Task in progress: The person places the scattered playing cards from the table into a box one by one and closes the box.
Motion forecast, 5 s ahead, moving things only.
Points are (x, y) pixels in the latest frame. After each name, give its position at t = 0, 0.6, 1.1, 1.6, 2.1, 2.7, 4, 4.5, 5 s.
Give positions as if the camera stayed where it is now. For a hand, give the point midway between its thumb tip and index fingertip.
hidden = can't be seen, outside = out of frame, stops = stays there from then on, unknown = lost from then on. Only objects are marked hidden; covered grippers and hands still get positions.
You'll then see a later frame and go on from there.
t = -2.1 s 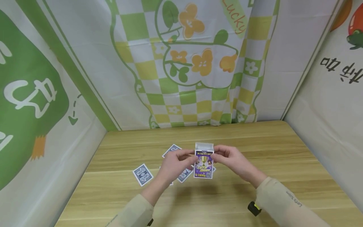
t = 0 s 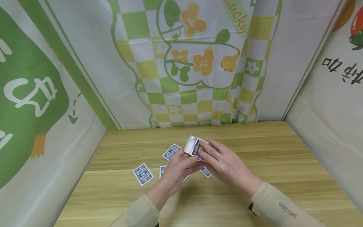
purple playing card box: (202, 150) (206, 151) (211, 152) (215, 154) (215, 154) (217, 156) (219, 156) (221, 156) (222, 156)
left hand: (193, 152) (192, 155) (168, 161) (143, 165) (140, 167) (140, 172) stops
right hand: (196, 155) (200, 155) (206, 156) (210, 159) (210, 160) (211, 161) (213, 162) (215, 161) (216, 161)

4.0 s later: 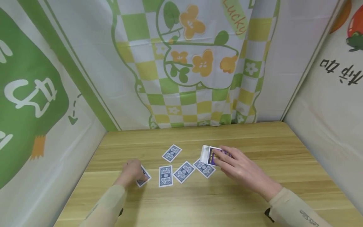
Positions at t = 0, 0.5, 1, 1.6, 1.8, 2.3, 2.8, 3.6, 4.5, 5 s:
blue-backed playing card: (141, 176) (142, 176) (141, 176) (140, 176) (141, 176) (141, 175) (140, 174) (140, 173) (161, 160) (174, 157)
left hand: (140, 174) (140, 174) (139, 172) (138, 174) (138, 174) (137, 173) (134, 169) (132, 165) (149, 157) (162, 154)

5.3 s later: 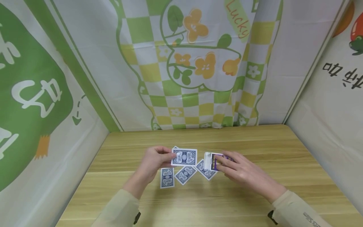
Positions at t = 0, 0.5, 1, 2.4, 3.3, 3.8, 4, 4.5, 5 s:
purple playing card box: (221, 162) (219, 163) (218, 163) (216, 165) stops
blue-backed playing card: (184, 157) (191, 158) (195, 160) (199, 164) (203, 163) (205, 163) (206, 164) (208, 164) (210, 164)
left hand: (171, 154) (177, 155) (181, 157) (185, 160) (189, 161) (190, 160) (191, 161) (194, 162) (196, 164)

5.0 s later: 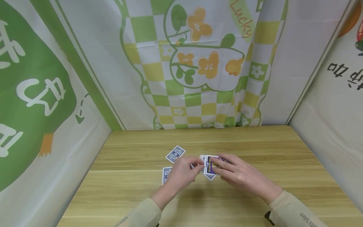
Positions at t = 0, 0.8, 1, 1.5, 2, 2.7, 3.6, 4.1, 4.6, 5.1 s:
left hand: (199, 164) (187, 163) (181, 163) (171, 168) (168, 173) (167, 175) (167, 176) (167, 175) (166, 174) (162, 166)

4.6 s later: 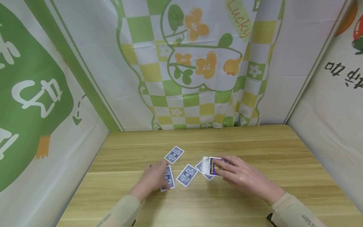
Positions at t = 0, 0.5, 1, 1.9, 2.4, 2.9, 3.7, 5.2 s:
blue-backed playing card: (167, 178) (165, 176) (161, 175) (169, 170) (180, 163) (188, 161) (195, 167) (204, 169)
left hand: (165, 175) (160, 166) (158, 166) (159, 165) (167, 160) (174, 160) (180, 164) (190, 164)

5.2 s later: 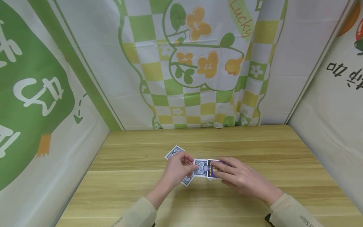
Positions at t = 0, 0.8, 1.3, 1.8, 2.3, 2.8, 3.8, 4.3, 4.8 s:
left hand: (191, 164) (196, 165) (197, 168) (188, 163) (173, 155) (171, 152) (167, 151) (162, 159) (162, 157)

